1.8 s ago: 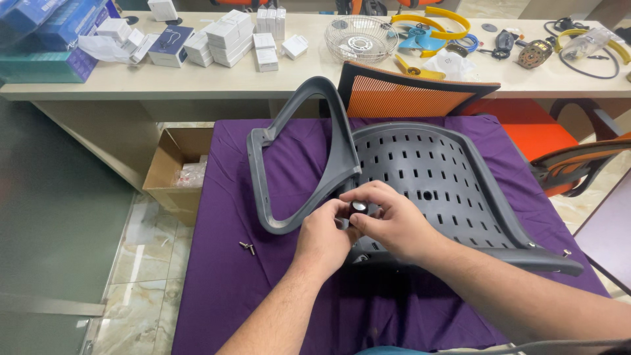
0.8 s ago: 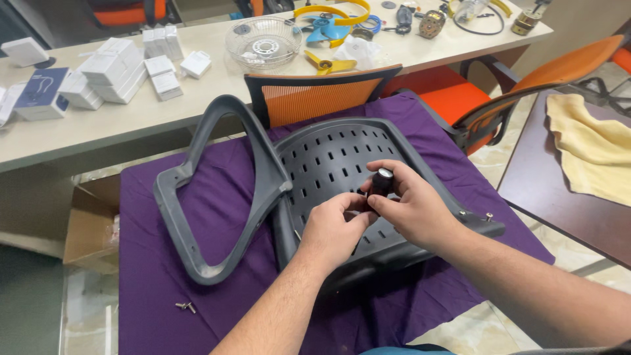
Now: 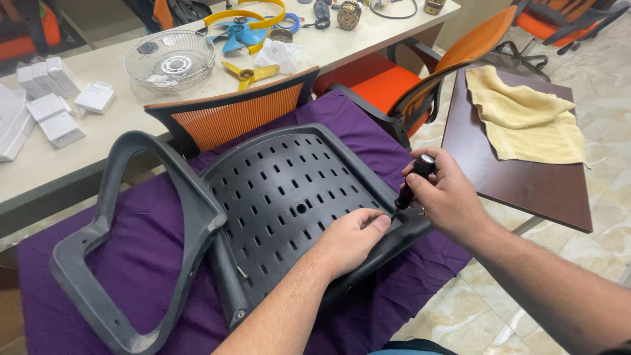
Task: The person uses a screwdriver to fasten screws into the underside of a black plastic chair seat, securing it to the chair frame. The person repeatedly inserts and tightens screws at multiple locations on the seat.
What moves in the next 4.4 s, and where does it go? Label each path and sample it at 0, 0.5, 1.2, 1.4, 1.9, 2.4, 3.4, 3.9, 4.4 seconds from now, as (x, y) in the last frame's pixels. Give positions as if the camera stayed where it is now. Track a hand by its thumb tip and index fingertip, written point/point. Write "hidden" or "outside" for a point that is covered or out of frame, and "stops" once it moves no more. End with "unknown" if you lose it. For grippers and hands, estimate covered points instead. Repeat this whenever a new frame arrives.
black and red screwdriver: (410, 187) (446, 176) (471, 165) (470, 164) (473, 162) (460, 168) (446, 159) stops
left hand: (386, 221)/(382, 216) (415, 226)/(408, 212) (426, 224)/(420, 207) (426, 223)/(421, 208) (436, 208)/(437, 189) (431, 186)/(438, 179) (449, 178)/(437, 166) (449, 170)/(439, 158) (457, 168)/(442, 154)
right hand: (412, 176)/(412, 157) (453, 161)/(459, 142) (481, 148)/(486, 127) (477, 148)/(483, 129) (483, 147)/(488, 126) (464, 154)/(467, 133) (456, 146)/(445, 119) (443, 151)/(445, 128) (450, 144)/(441, 128)

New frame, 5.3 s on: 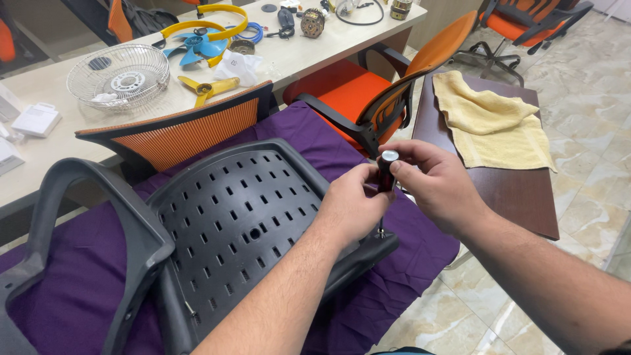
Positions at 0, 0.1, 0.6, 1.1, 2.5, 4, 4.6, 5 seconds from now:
black and red screwdriver: (385, 179) (387, 181) (387, 181) (392, 185) (394, 181) (397, 185) (381, 186) (351, 192)
left hand: (398, 195)/(387, 177) (398, 196)/(386, 182) (401, 199)/(388, 180) (400, 199)/(390, 188) (402, 197)/(395, 182) (405, 198)/(392, 186) (389, 204)/(378, 185) (348, 207)/(353, 195)
right hand: (395, 167)/(383, 152) (389, 171)/(390, 155) (395, 171)/(381, 157) (393, 176)/(394, 160) (405, 171)/(391, 152) (396, 171)/(399, 155) (375, 191)/(381, 170) (353, 195)/(342, 172)

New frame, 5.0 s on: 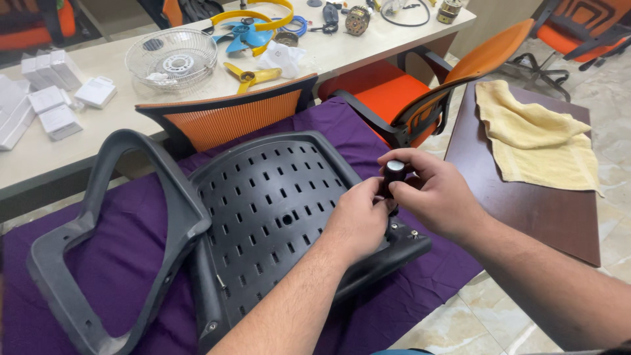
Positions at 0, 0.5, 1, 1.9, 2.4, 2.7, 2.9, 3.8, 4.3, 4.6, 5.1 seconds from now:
black and red screwdriver: (391, 185) (329, 202) (277, 233) (204, 286) (190, 303) (187, 305) (190, 302) (198, 297) (200, 302) (185, 299) (200, 294)
left hand: (387, 200)/(392, 189) (330, 222)/(331, 208) (285, 251)/(278, 240) (157, 308)/(182, 321) (164, 328)/(195, 332) (171, 330)/(198, 332) (175, 331)/(200, 335) (197, 328)/(199, 308) (192, 319)/(192, 296) (188, 316)/(192, 292) (175, 305)/(190, 287)
right hand: (394, 189)/(384, 166) (336, 203)/(324, 180) (274, 235)/(272, 222) (211, 275)/(202, 257) (195, 299)/(188, 283) (190, 303)/(183, 285) (194, 303)/(188, 285) (202, 296)/(196, 278) (207, 308)/(193, 297) (185, 305)/(172, 283) (202, 289)/(192, 263)

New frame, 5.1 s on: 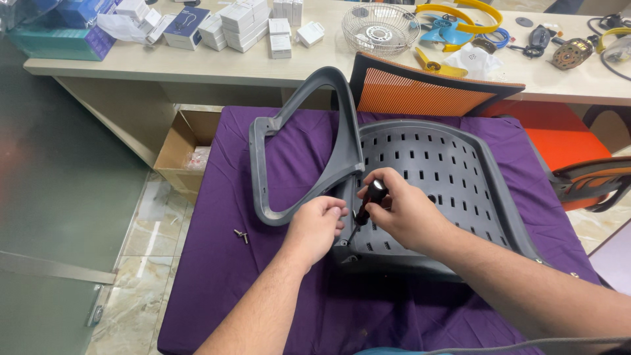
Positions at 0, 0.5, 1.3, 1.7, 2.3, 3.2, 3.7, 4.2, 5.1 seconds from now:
black and red screwdriver: (365, 210) (362, 210) (307, 230) (302, 237) (336, 214) (399, 210) (399, 209) (397, 209) (375, 208)
small silver screw: (246, 238) (246, 238) (250, 250) (252, 256) (307, 241) hidden hidden hidden (346, 241)
left hand: (337, 209)/(346, 205) (303, 247)/(288, 236) (254, 257)/(251, 238) (245, 256)/(247, 252) (309, 243)/(304, 238) (348, 247)/(341, 241) (349, 248)/(344, 245) (347, 246)/(344, 245) (346, 248)/(348, 242)
right hand: (370, 207)/(368, 185) (370, 209)/(367, 188) (315, 238)/(312, 217) (309, 246)/(304, 225) (345, 219)/(342, 204) (408, 217)/(407, 203) (406, 214)/(405, 199) (405, 213)/(407, 197) (382, 203)/(382, 182)

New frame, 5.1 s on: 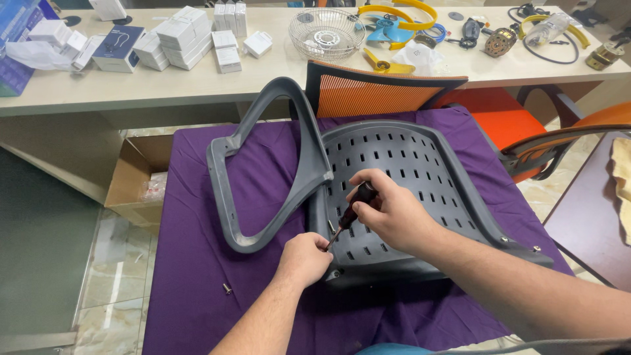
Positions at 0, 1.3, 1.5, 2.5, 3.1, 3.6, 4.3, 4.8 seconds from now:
black and red screwdriver: (350, 213) (338, 218) (341, 218) (354, 211) (352, 212) (349, 218) (344, 220) (333, 216)
left hand: (327, 256)/(328, 248) (326, 255)/(323, 251) (329, 254)/(328, 251) (329, 251)/(329, 247) (325, 255)/(325, 250) (330, 254)/(323, 254) (333, 253)/(327, 244) (342, 231)/(332, 215)
right hand: (357, 207)/(354, 185) (345, 212)/(333, 195) (352, 211)/(340, 191) (367, 202)/(361, 187) (364, 202)/(359, 187) (361, 211)/(355, 197) (350, 206)/(347, 192) (334, 214)/(329, 200)

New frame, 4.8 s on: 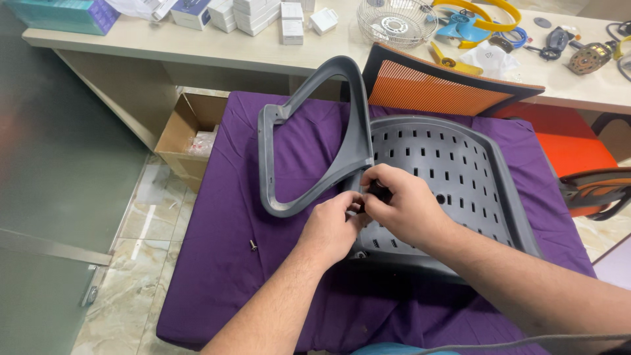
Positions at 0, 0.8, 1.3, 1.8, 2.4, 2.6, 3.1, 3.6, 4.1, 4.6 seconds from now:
black and red screwdriver: (367, 201) (361, 198) (357, 196) (364, 197) (369, 197) (370, 199) (426, 201) (515, 217) (596, 247) (613, 252)
left hand: (372, 218)/(365, 201) (368, 214)/(356, 197) (361, 209)/(357, 195) (365, 214)/(358, 200) (370, 214)/(366, 201) (371, 215)/(366, 201) (427, 216)/(421, 208) (481, 243)/(469, 230) (520, 280)/(508, 267) (540, 284)/(527, 270)
right hand: (369, 200)/(366, 185) (355, 201)/(354, 186) (360, 198)/(355, 175) (361, 201)/(368, 180) (371, 206)/(365, 177) (363, 208)/(361, 184) (421, 199)/(424, 185) (526, 204)/(529, 199) (616, 234)/(623, 231) (630, 242)/outside

